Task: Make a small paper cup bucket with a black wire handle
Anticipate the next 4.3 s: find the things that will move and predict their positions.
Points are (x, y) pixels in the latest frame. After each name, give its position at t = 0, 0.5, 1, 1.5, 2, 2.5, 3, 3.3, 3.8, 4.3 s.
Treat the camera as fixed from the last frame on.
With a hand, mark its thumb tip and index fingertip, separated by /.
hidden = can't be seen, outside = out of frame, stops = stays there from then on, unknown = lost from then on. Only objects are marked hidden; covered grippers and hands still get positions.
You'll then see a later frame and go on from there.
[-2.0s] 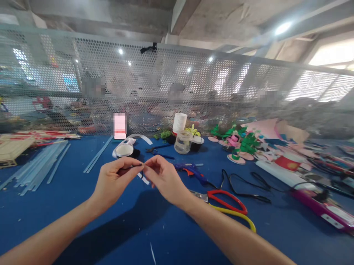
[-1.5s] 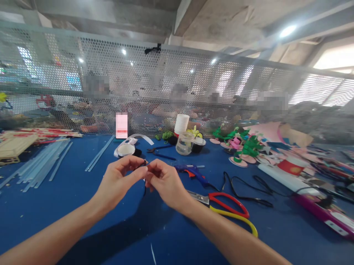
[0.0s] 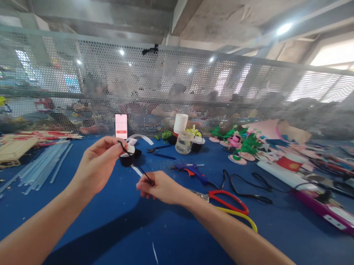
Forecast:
black wire piece: (137, 164) (140, 168) (136, 165) (123, 154) (125, 159) (127, 165) (129, 172) (122, 183) (119, 187) (121, 188)
black yarn ball: (137, 154) (137, 154) (137, 154) (137, 154) (137, 154) (145, 155) (153, 155) (141, 172) (148, 153) (154, 139)
left hand: (125, 145)/(122, 146) (128, 147)/(127, 150) (125, 147)/(124, 150) (123, 147)/(122, 149) (122, 145)/(121, 148) (118, 162)/(118, 165) (124, 174)/(124, 179) (131, 172)/(130, 174) (130, 178)/(129, 180) (130, 179)/(129, 181)
right hand: (138, 180)/(140, 186) (128, 196)/(130, 197) (124, 201)/(124, 205) (123, 196)/(123, 197) (123, 197)/(124, 201) (157, 192)/(158, 186) (160, 151)/(164, 140) (173, 173)/(173, 168) (149, 169)/(140, 163) (157, 142)/(157, 133)

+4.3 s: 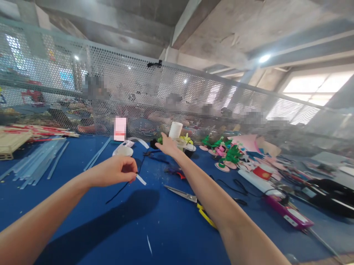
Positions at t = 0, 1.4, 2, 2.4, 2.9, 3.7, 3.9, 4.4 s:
black wire piece: (126, 184) (139, 173) (135, 169) (141, 179) (147, 189) (142, 189) (144, 193) (145, 172)
scissors with red and yellow handles: (199, 202) (175, 194) (164, 191) (162, 190) (161, 190) (174, 200) stops
left hand: (135, 177)/(133, 178) (142, 157)/(137, 160) (136, 152)/(133, 155) (142, 159)/(139, 162) (149, 165)/(144, 170) (155, 171)/(149, 174) (157, 177)/(153, 179) (149, 171)/(148, 173)
right hand: (156, 146)/(156, 139) (177, 202)/(164, 191) (161, 187)/(154, 191) (158, 186)/(152, 189) (153, 191)/(151, 189) (178, 203)/(172, 195) (163, 175)/(155, 176) (152, 168)/(145, 167)

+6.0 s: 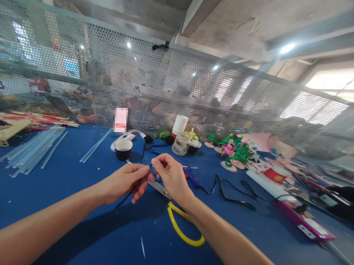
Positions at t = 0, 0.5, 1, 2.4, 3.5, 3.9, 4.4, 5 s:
black wire piece: (137, 185) (136, 180) (137, 177) (148, 186) (141, 177) (141, 179) (132, 168) (145, 166)
left hand: (152, 165)/(152, 180) (150, 165)/(149, 178) (151, 163)/(148, 176) (145, 172)/(134, 184) (151, 167)/(150, 177) (151, 167)/(147, 177) (140, 155)/(138, 160) (136, 155)/(138, 147)
right hand: (152, 160)/(154, 165) (153, 160)/(149, 161) (155, 157)/(147, 157) (158, 154)/(163, 163) (163, 151)/(154, 156) (151, 166)/(155, 175) (141, 192)/(141, 176) (146, 176)/(146, 179)

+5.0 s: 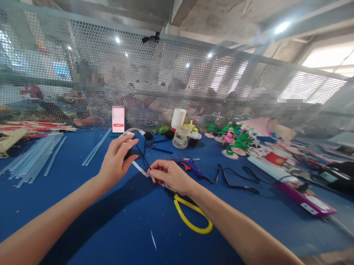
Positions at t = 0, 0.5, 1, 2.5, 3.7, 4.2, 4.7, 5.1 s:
black wire piece: (147, 163) (150, 169) (152, 162) (153, 161) (154, 164) (153, 161) (154, 157) (155, 151)
left hand: (136, 154)/(138, 145) (142, 162)/(145, 160) (149, 172)/(148, 178) (151, 169)/(151, 170) (151, 169)/(148, 175) (150, 164)/(148, 170) (153, 161)/(148, 172) (150, 162)/(147, 164)
right hand: (149, 173)/(149, 176) (151, 173)/(147, 174) (157, 164)/(156, 169) (155, 164)/(152, 164) (157, 163)/(157, 171) (155, 166)/(156, 170) (154, 171)/(155, 168) (154, 165)/(160, 165)

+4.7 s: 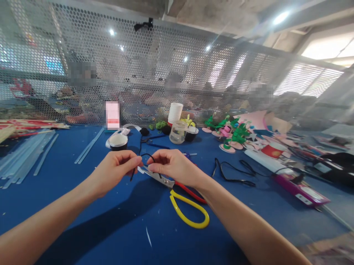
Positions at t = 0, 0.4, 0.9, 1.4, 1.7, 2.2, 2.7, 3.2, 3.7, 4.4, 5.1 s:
black wire piece: (146, 154) (148, 147) (144, 160) (145, 161) (144, 158) (145, 165) (145, 161) (145, 158) (143, 160) (145, 165) (148, 166)
left hand: (145, 158)/(140, 169) (143, 159)/(139, 161) (139, 162)/(141, 162) (143, 165)/(143, 164) (140, 159)/(141, 161) (142, 163)/(141, 165) (144, 166)/(143, 172) (141, 163)/(143, 169) (141, 166)/(144, 170) (144, 175)/(145, 177) (142, 160)/(143, 160)
right hand: (147, 168)/(148, 165) (147, 162)/(153, 161) (148, 161)/(146, 169) (147, 165)/(142, 171) (146, 162)/(143, 168) (144, 169)/(143, 173) (147, 161)/(147, 162) (150, 156)/(151, 160) (154, 152)/(151, 161) (150, 153)/(150, 166) (148, 155)/(147, 159)

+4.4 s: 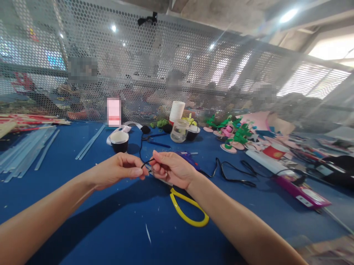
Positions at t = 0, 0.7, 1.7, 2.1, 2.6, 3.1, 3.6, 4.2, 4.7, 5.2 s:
black wire piece: (146, 163) (149, 164) (154, 175) (154, 177) (152, 178) (146, 160) (146, 162) stops
left hand: (145, 172)/(146, 175) (143, 157)/(144, 158) (151, 172)/(152, 172) (152, 174)/(153, 176) (149, 170)/(150, 169) (138, 151)/(138, 151) (138, 153)/(138, 155) (143, 158)/(142, 159) (140, 153)/(139, 157) (138, 151)/(138, 157)
right hand: (152, 150)/(151, 163) (150, 152)/(149, 157) (154, 157)/(149, 161) (154, 156)/(148, 160) (152, 154)/(150, 162) (153, 149)/(152, 152) (156, 147)/(155, 154) (153, 149)/(153, 153) (151, 152)/(152, 157) (153, 150)/(151, 152)

